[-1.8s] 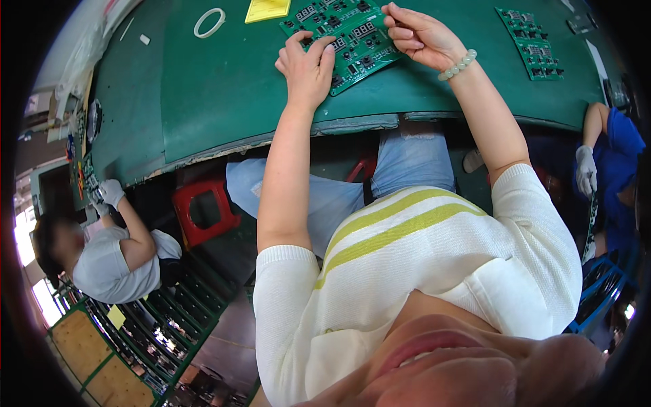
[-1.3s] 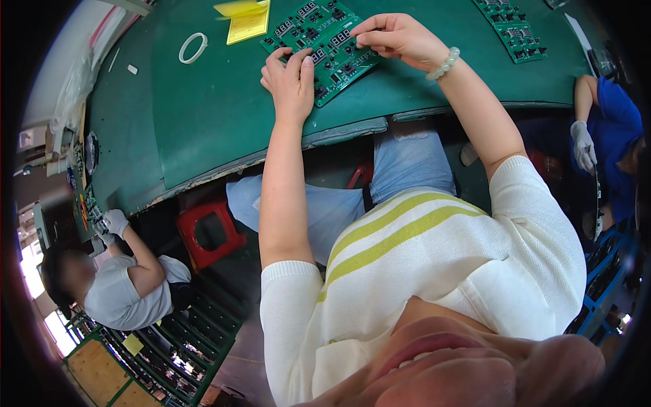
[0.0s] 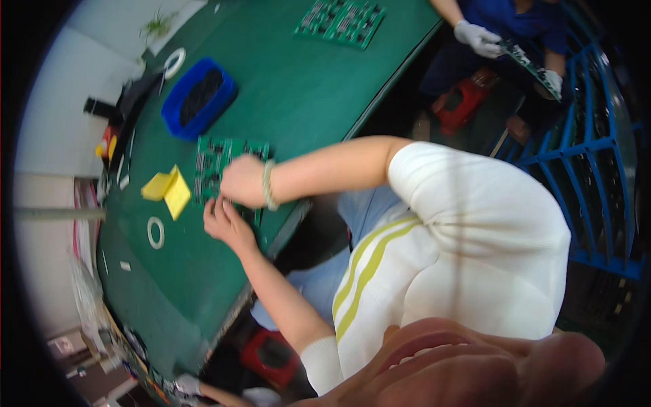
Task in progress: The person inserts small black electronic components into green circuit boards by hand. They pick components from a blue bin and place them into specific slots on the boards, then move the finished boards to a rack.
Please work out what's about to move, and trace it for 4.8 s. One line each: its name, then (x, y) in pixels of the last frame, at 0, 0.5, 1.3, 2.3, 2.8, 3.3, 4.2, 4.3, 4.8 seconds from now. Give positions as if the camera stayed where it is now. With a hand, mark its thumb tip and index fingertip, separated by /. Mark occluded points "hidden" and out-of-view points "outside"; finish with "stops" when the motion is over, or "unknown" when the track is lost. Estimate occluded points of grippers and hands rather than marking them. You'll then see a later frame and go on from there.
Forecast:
green circuit board with digit displays: (231, 175) (231, 175) (234, 201) (190, 226) stops
green circuit board with digit displays: (341, 20) (341, 20) (347, 24) (269, 157) (266, 145) (281, 167) stops
left hand: (226, 204)/(220, 196) (268, 199)/(229, 184) (268, 226)/(239, 213) (214, 246)/(192, 249) (273, 164)/(246, 161) (275, 177)/(256, 179) (226, 185)/(222, 183) stops
right hand: (241, 196)/(241, 193) (240, 181)/(240, 177) (364, 34)/(367, 33) (315, 152)/(309, 149) (240, 84)/(232, 87) (250, 131)/(245, 130) (242, 106)/(243, 116) (242, 106)/(242, 116) (244, 114)/(238, 113)

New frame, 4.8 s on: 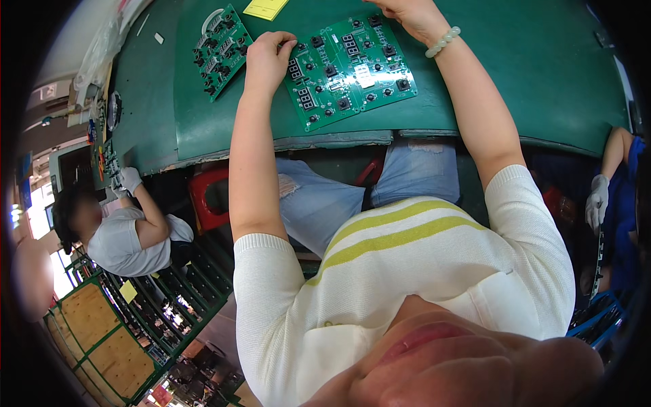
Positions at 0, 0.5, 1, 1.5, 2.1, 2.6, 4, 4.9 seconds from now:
left hand: (291, 42)/(291, 37) (282, 44)/(284, 42) (277, 51)/(279, 49) (275, 51)/(270, 47) (329, 47)/(327, 35) (322, 47)/(316, 40) (303, 61)/(304, 57) (343, 41)/(339, 33)
right hand: outside (356, 15)/(353, 9) (361, 18)/(352, 16) outside (333, 34)/(330, 46) (345, 35)/(331, 37) (372, 36)/(370, 33) (344, 30)/(322, 8)

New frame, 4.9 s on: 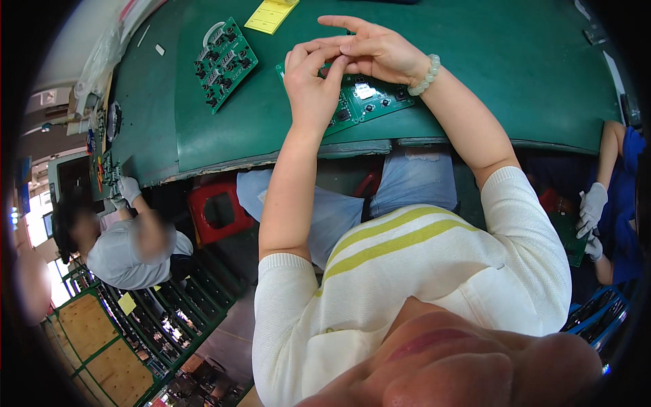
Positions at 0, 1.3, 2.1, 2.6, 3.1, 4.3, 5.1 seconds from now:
left hand: (342, 54)/(339, 47) (307, 69)/(306, 67) (310, 69)/(308, 67) (163, 357)/(67, 344) outside outside outside
right hand: (344, 44)/(322, 23) (373, 0)/outside outside outside outside outside unknown

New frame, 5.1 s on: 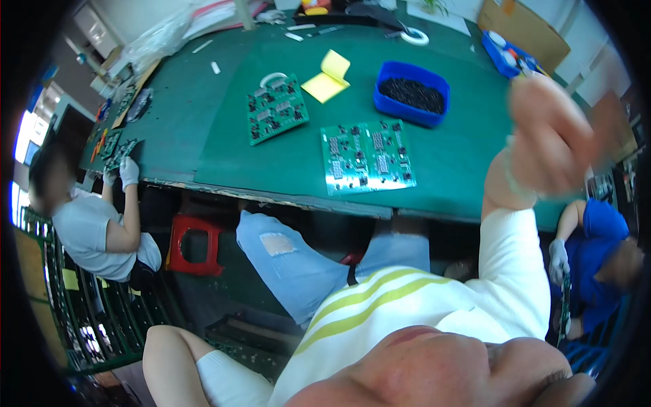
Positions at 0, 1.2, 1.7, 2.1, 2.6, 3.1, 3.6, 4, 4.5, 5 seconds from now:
handful of small black components: hidden hidden hidden hidden hidden (379, 141) (389, 146) (408, 135) stops
left hand: outside (250, 404)/outside outside unknown
right hand: (513, 120)/(514, 78) (530, 294)/(523, 310) (544, 280)/(535, 301) (546, 336)/(537, 353) (439, 114)/(440, 140) (375, 123)/(369, 133) (382, 124)/(373, 141) (400, 120)/(384, 119) (401, 114)/(392, 116) (394, 120)/(389, 121)

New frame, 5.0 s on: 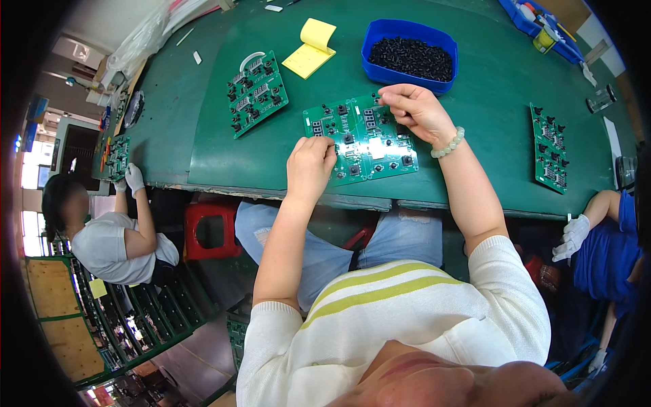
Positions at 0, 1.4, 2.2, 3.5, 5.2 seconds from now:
handful of small black components: (406, 113) hidden hidden (370, 200) hidden
left hand: (331, 149)/(329, 145) (329, 147)/(329, 143) (328, 147)/(327, 144) (367, 191)/(360, 184) (314, 149)/(314, 145)
right hand: (387, 94)/(383, 95) (398, 136)/(393, 133) (399, 135)/(394, 130) (346, 153)/(349, 200) (374, 149)/(367, 149)

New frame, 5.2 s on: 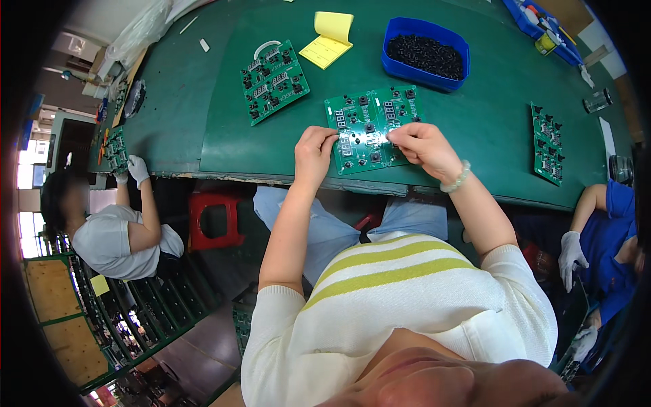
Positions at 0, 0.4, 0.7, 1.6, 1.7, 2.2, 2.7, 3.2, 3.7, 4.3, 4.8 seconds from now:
handful of small black components: hidden hidden hidden hidden hidden (388, 161) (436, 138) (441, 136) (439, 142) hidden hidden
left hand: (334, 137)/(335, 133) (336, 138)/(338, 133) (338, 137)/(340, 132) (349, 128)/(342, 124) (364, 137)/(359, 130) (369, 150)/(369, 143) (330, 151)/(327, 145) (335, 146)/(332, 142) stops
right hand: (395, 139)/(387, 138) (365, 135)/(367, 135) (370, 134)/(371, 135) (377, 116)/(366, 118) (374, 119)/(369, 131) (380, 131)/(376, 151) (421, 118)/(412, 115) (428, 117)/(417, 110) (422, 126)/(416, 119) (388, 132)/(392, 129) (389, 127)/(393, 127)

